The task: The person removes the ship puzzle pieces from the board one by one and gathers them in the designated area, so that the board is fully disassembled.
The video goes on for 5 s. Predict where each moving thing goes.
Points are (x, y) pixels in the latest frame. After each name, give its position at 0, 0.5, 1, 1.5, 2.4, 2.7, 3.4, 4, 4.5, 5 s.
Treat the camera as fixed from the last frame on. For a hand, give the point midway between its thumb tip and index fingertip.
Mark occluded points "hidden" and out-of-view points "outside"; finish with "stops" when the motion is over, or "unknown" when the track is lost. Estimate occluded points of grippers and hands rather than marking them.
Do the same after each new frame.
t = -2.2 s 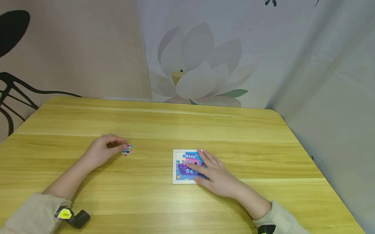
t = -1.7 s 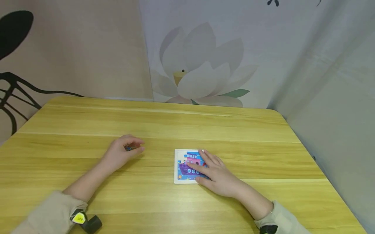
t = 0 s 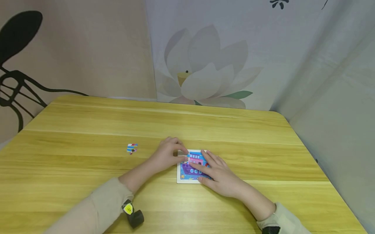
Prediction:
puzzle piece with pink cabin windows: (195, 156) (195, 156) (194, 156) (196, 154) (184, 152) (171, 150) (150, 146) (147, 147) stops
left hand: (185, 157) (186, 157) (186, 158) (188, 156) (175, 154) (162, 153) (142, 148) (138, 150) (139, 147) (139, 147)

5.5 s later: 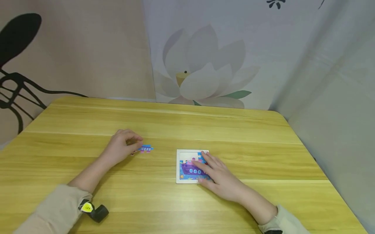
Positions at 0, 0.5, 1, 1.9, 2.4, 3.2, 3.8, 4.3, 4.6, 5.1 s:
left hand: (140, 142) (151, 146) (164, 152) (187, 156) (193, 160) (195, 161) (195, 161) (195, 160) (195, 161) (197, 156)

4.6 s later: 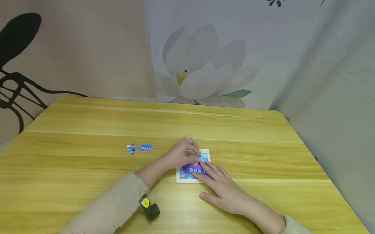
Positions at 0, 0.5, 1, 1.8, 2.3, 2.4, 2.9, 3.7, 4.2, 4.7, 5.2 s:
blue sky corner puzzle piece: (203, 156) (203, 156) (202, 154) (201, 154) (195, 151) (194, 149) (179, 141) (164, 143) (162, 146) stops
left hand: (196, 160) (197, 155) (197, 153) (195, 152) (190, 147) (188, 145) (174, 138) (159, 140) (157, 142) (157, 144) (157, 145)

